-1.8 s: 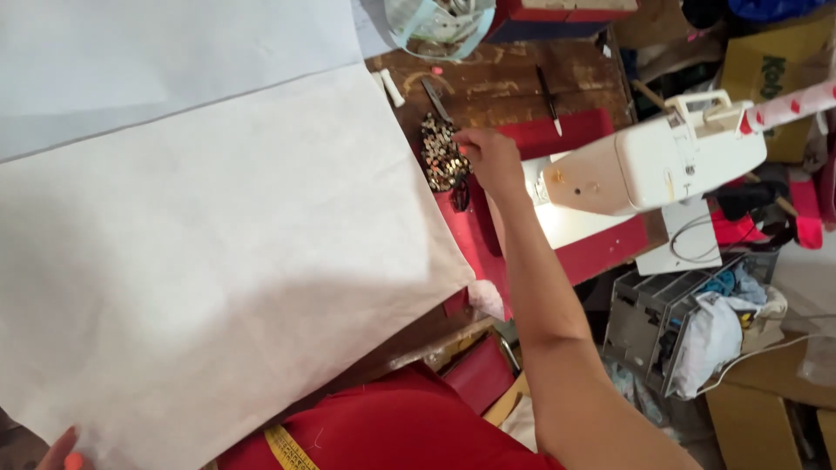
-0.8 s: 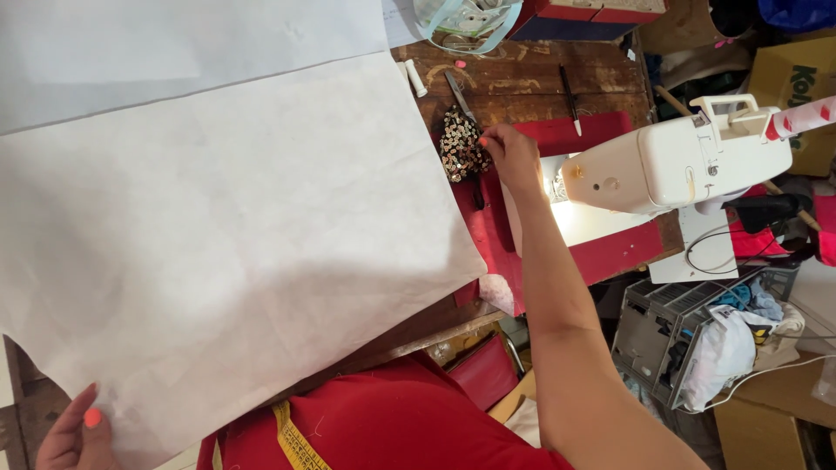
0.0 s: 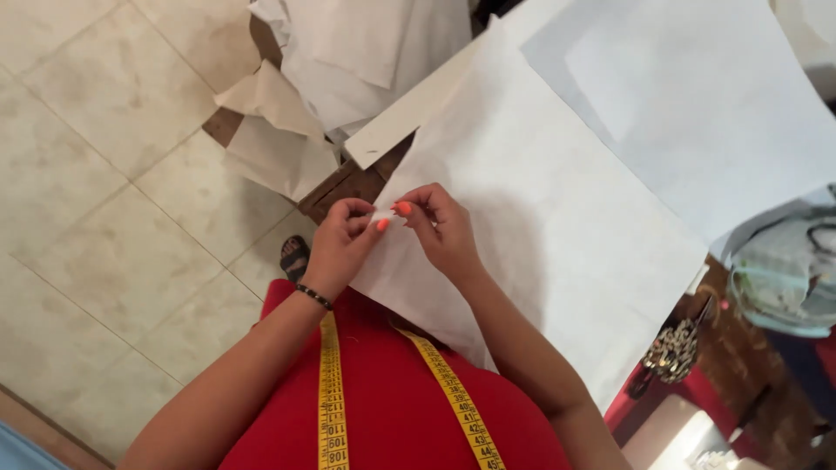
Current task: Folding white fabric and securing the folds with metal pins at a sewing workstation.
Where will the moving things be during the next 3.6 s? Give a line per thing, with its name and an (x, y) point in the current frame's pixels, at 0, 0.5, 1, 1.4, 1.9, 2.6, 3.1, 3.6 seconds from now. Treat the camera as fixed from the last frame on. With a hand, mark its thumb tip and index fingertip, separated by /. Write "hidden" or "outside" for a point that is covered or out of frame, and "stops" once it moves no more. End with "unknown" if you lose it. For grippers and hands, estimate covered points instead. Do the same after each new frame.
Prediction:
white fabric: (529, 228) (502, 199) (502, 196) (500, 193) (497, 193) (484, 202) (456, 222) (445, 227)
left hand: (385, 223)/(369, 211) (382, 224)/(380, 219) (380, 222)/(381, 219) (376, 224)/(376, 211) (375, 219)/(383, 214) (369, 238)/(366, 215) (355, 275)/(347, 257) (355, 268)/(347, 260)
right hand: (402, 204)/(401, 203) (399, 201)/(401, 201) (385, 211)/(389, 210) (384, 202)/(384, 205) (381, 201)/(381, 200) (367, 205)/(371, 201) (372, 210)/(376, 209) (372, 204)/(379, 204)

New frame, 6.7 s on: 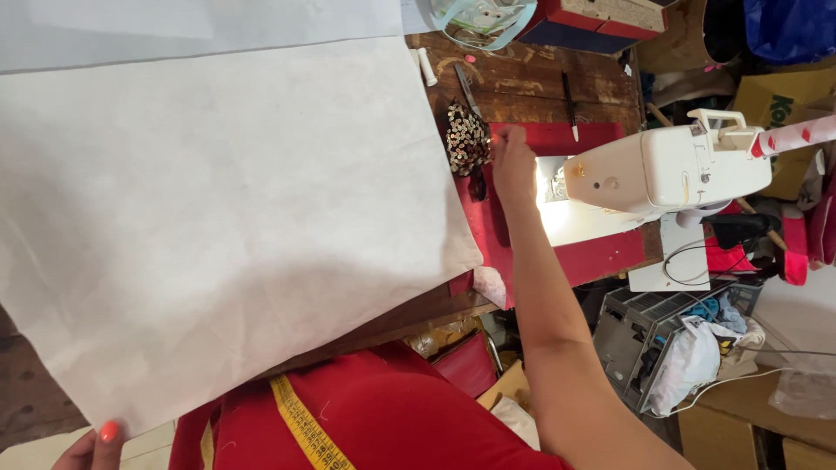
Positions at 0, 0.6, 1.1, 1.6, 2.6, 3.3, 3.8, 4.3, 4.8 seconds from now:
white fabric: hidden (138, 262) (96, 291) (103, 288) (93, 283) (165, 261) (167, 274) (159, 252) (145, 255)
metal pin: (491, 140) (77, 427) (96, 413) (122, 405) (78, 431) hidden hidden hidden hidden
right hand: (501, 141)/(502, 140) (66, 418)/(80, 411) (82, 402)/(95, 395) (114, 397)/(120, 390) (71, 421)/(68, 416) (23, 300)/(0, 291) outside outside outside

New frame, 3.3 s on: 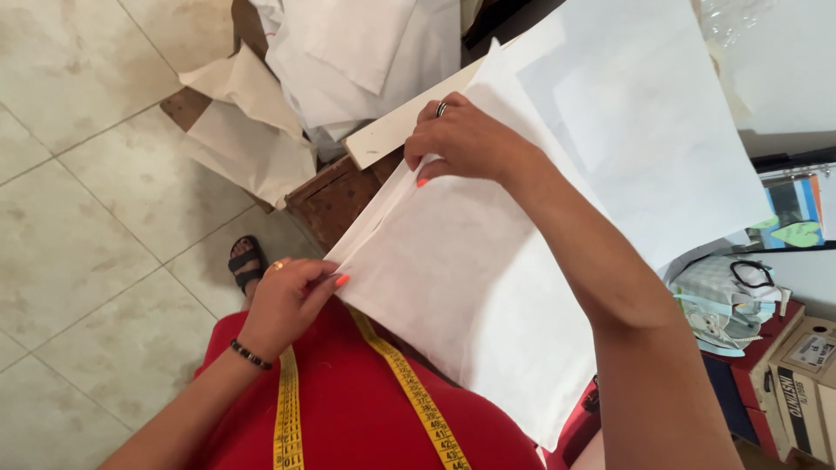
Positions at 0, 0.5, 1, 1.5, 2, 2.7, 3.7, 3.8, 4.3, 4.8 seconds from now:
white fabric: (496, 255) (492, 263) (495, 246) (492, 240) (488, 238) (482, 226) (499, 231) (498, 228) (493, 226) (490, 228)
left hand: (344, 283)/(340, 273) (405, 216)/(399, 175) (407, 194)/(421, 158) (414, 191)/(417, 171) (404, 204)/(397, 182) (372, 237)/(369, 210) (417, 181)/(415, 170) (418, 182)/(416, 172) (416, 183)/(419, 178) (416, 181)/(410, 174)
right hand: (418, 185)/(421, 172) (437, 164)/(428, 148) (464, 116)/(465, 104) (467, 135)/(452, 124) (452, 111)/(456, 113) (432, 155)/(431, 151) (451, 139)/(445, 133) (453, 134)/(450, 133) (452, 130)/(453, 128) (444, 130)/(444, 128)

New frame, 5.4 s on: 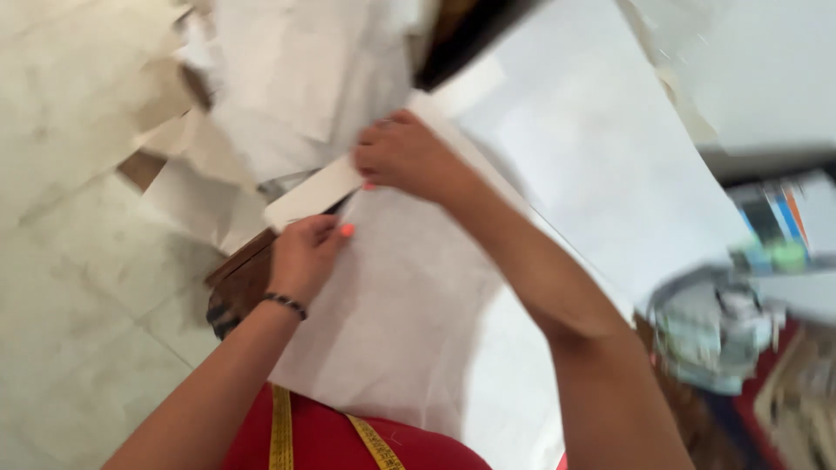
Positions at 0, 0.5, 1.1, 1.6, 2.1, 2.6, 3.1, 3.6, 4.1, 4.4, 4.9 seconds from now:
white fabric: (431, 300) (428, 282) (531, 347) (428, 287) (464, 299) (423, 292) (419, 288) (453, 301) (451, 312) (450, 309) (428, 301)
metal pin: hidden hidden hidden hidden hidden hidden (611, 426) (610, 421) (608, 417) (632, 426) (359, 214)
left hand: (348, 229)/(343, 223) (331, 217)/(316, 209) (470, 301)/(447, 300) (327, 211)/(320, 207) (356, 231)/(346, 225) (315, 228)/(313, 245) (320, 223)/(313, 232) (340, 233)/(334, 223) (350, 232)/(347, 231) stops
right hand: (367, 183)/(369, 168) (638, 433)/(638, 410) (633, 435)/(638, 427) (625, 433)/(633, 435) (631, 425)/(636, 430) (615, 431)/(617, 428) (617, 427)/(617, 427) (614, 425)/(623, 422) (613, 420)/(618, 422) (640, 432)/(646, 437) (374, 210)/(371, 209)

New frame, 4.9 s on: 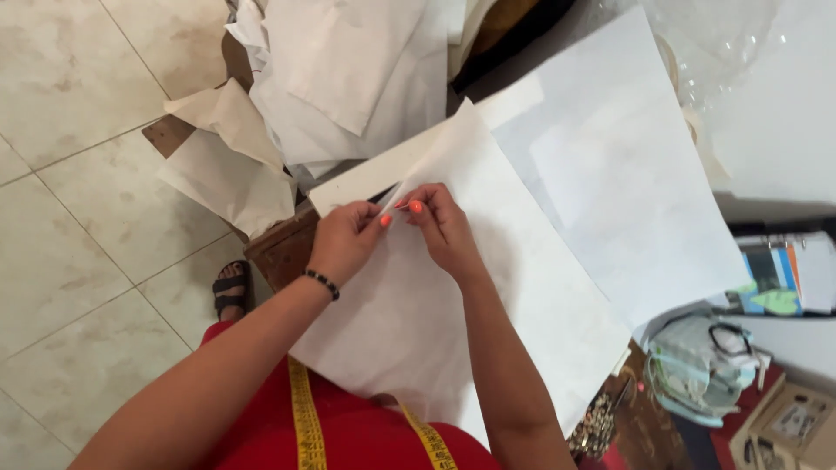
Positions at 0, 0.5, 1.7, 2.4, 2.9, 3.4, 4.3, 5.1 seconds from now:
white fabric: (457, 300) (452, 280) (455, 279) (451, 277) (458, 286) (458, 288) (604, 370) outside
left hand: (385, 221)/(385, 215) (384, 218)/(387, 213) (389, 223)/(398, 217) (389, 225)/(399, 218) (384, 228)/(395, 217) (385, 228)/(395, 216) (451, 281)/(451, 273) (764, 163)/(705, 154)
right hand: (420, 204)/(416, 203) (405, 201)/(408, 202) (405, 204)/(406, 201) (413, 193)/(411, 181) (459, 169)/(464, 165) (480, 145)/(481, 145) outside outside

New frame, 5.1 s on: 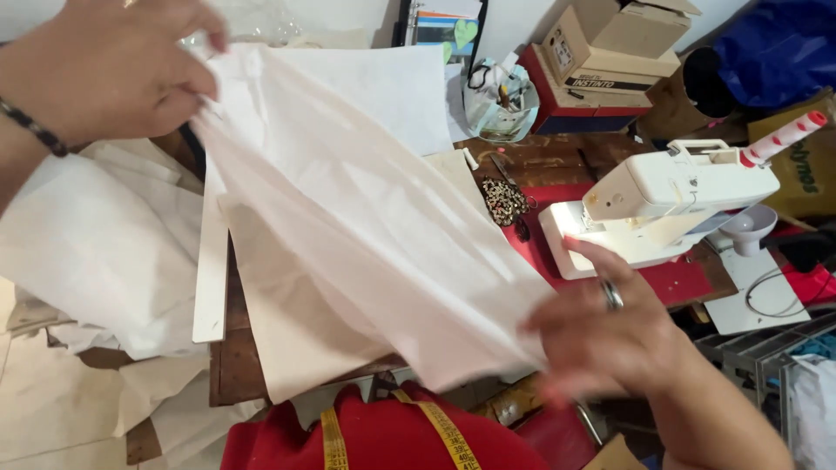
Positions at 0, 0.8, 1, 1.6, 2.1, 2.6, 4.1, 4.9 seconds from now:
white fabric: (372, 215) (397, 249) (394, 249) (385, 262) (383, 260) (380, 256) (378, 269) (383, 267)
left hand: (194, 98)/(197, 112) (379, 257)/(400, 234) (372, 276)/(385, 249) (368, 271)/(369, 272) (348, 286)/(344, 261) (349, 296)/(349, 272) (397, 305)/(397, 309) (408, 301)/(405, 310)
right hand: (530, 397)/(544, 367) (458, 262)/(452, 240) (454, 270)/(455, 260) (452, 280)/(446, 261) (439, 277)/(442, 263) (471, 257)/(471, 248) (444, 283)/(445, 283) (516, 201)/(511, 192)

